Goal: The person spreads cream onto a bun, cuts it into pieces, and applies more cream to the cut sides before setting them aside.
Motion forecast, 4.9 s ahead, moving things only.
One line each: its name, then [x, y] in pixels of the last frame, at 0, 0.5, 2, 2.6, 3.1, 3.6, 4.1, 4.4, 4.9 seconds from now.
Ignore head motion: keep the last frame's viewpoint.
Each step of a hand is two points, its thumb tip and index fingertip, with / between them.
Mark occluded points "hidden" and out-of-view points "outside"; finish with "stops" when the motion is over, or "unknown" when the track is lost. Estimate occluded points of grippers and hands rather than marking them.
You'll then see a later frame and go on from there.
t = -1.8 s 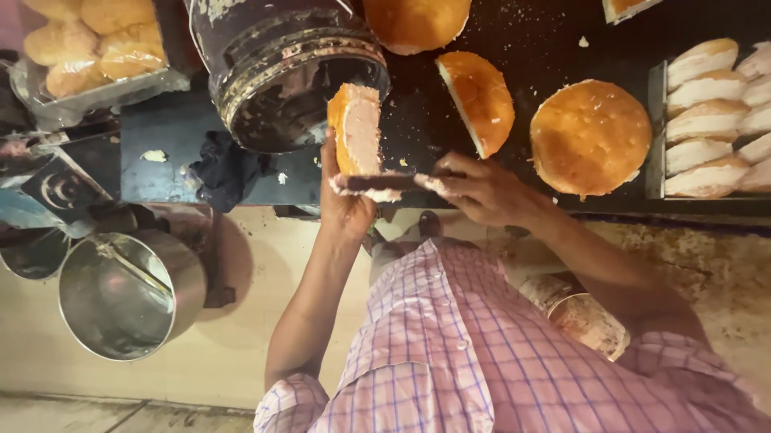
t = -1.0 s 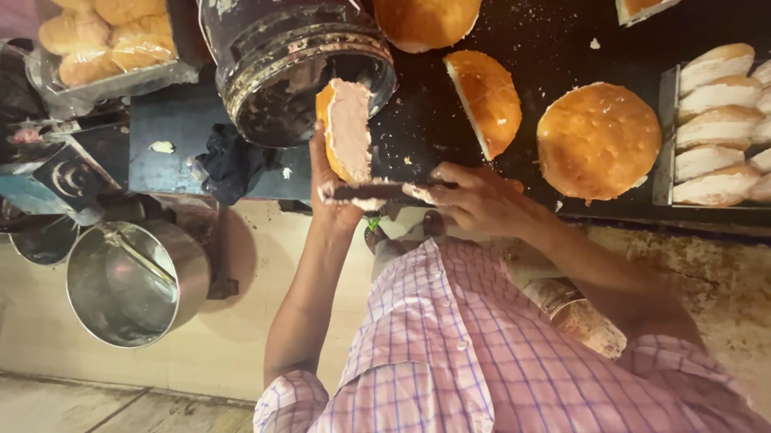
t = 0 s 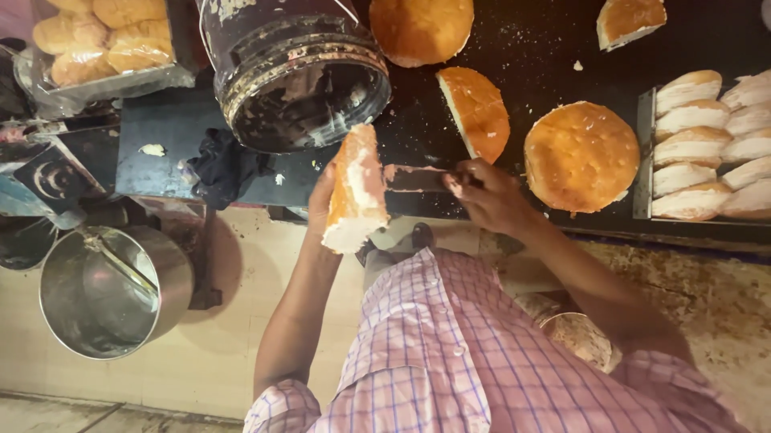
spreading knife with orange handle: [443, 180] [437, 167] [410, 165] [410, 210] [418, 217] [600, 197] [705, 269] [715, 210] [646, 195]
quarter wedge of bun: [357, 190] [367, 204] [352, 154] [352, 137] [392, 127] [494, 97] [543, 31] stops
quarter wedge of bun: [470, 90] [470, 90] [470, 90] [470, 90] [470, 90] [470, 90] [470, 90] [470, 90] [600, 115]
left hand: [328, 166]/[357, 145] [348, 186]/[375, 145] [319, 125]/[355, 121] [311, 105]/[349, 98] [368, 80]/[406, 82] [512, 75]/[520, 71] [557, 3]/outside [511, 82]/[520, 51] [497, 125]/[496, 88]
right hand: [451, 191]/[444, 185] [461, 178]/[440, 171] [430, 185]/[412, 173] [419, 220]/[411, 210] [439, 231]/[420, 216] [572, 230]/[582, 219] [673, 284]/[670, 280] [685, 235]/[681, 232] [625, 224]/[623, 216]

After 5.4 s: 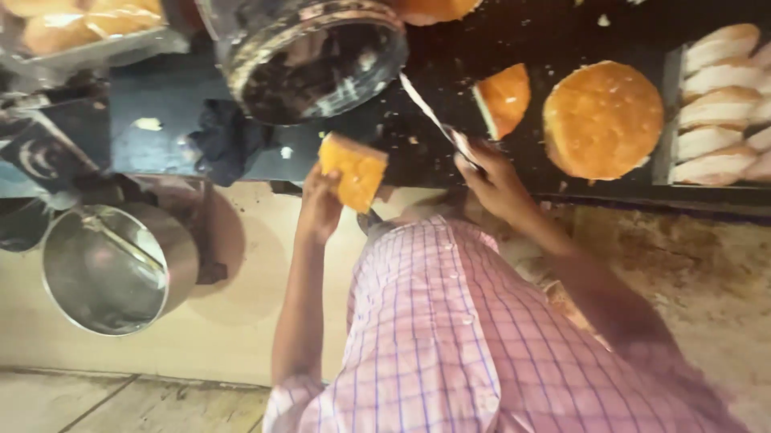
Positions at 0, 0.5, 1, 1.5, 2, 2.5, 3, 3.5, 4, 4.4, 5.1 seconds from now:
spreading knife with orange handle: [451, 135] [331, 63] [376, 155] [446, 170] [436, 130] [455, 103] [436, 177] [414, 143] [406, 137] [400, 131] [477, 176]
quarter wedge of bun: [353, 171] [213, 210] [236, 141] [340, 114] [378, 122] [411, 133] [381, 106] [269, 171] [198, 207] [260, 149] [380, 144]
left hand: [337, 173]/[337, 152] [219, 217]/[238, 197] [256, 146]/[286, 130] [345, 115]/[375, 103] [350, 115]/[381, 100] [363, 115]/[391, 104] [345, 108]/[375, 93] [235, 183]/[268, 148] [175, 219]/[205, 188] [254, 159]/[289, 142] [346, 140]/[379, 123]
right hand: [461, 165]/[457, 142] [333, 84]/[326, 70] [381, 180]/[375, 165] [447, 201]/[445, 172] [462, 157]/[453, 147] [480, 136]/[473, 122] [451, 199]/[436, 178] [425, 170]/[417, 151] [354, 66]/[351, 58] [409, 152]/[399, 143] [492, 195]/[477, 180]

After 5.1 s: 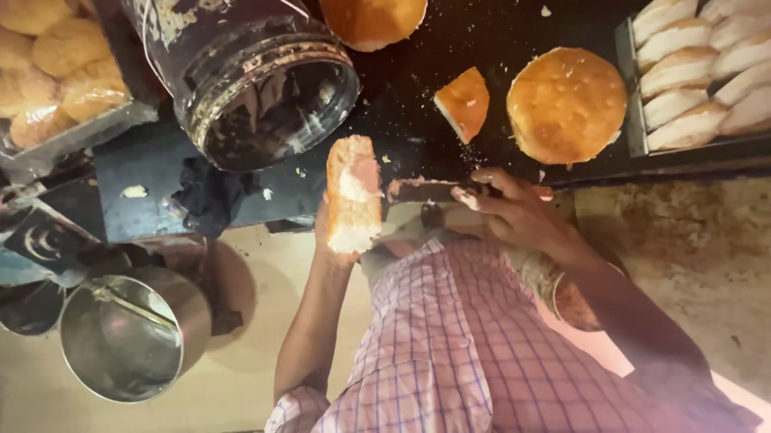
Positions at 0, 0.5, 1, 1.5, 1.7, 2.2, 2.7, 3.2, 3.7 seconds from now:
spreading knife with orange handle: [461, 192] [434, 205] [441, 136] [436, 187] [433, 181] [451, 130] [431, 205] [585, 189] [667, 213]
quarter wedge of bun: [354, 195] [370, 192] [382, 191] [380, 173] [382, 171] [381, 168] [382, 141] [478, 81] [519, 19]
left hand: [327, 183]/[357, 159] [340, 190]/[365, 163] [355, 188]/[379, 157] [350, 163]/[384, 154] [354, 163]/[386, 154] [351, 163]/[381, 149] [351, 134]/[382, 124] [472, 72]/[464, 60] [499, 42]/[469, 27]
right hand: [480, 208]/[462, 196] [454, 225]/[445, 207] [460, 162]/[451, 152] [463, 198]/[450, 194] [458, 188]/[454, 184] [466, 166]/[462, 160] [445, 221]/[433, 207] [581, 222]/[586, 197] [652, 238]/[665, 219]

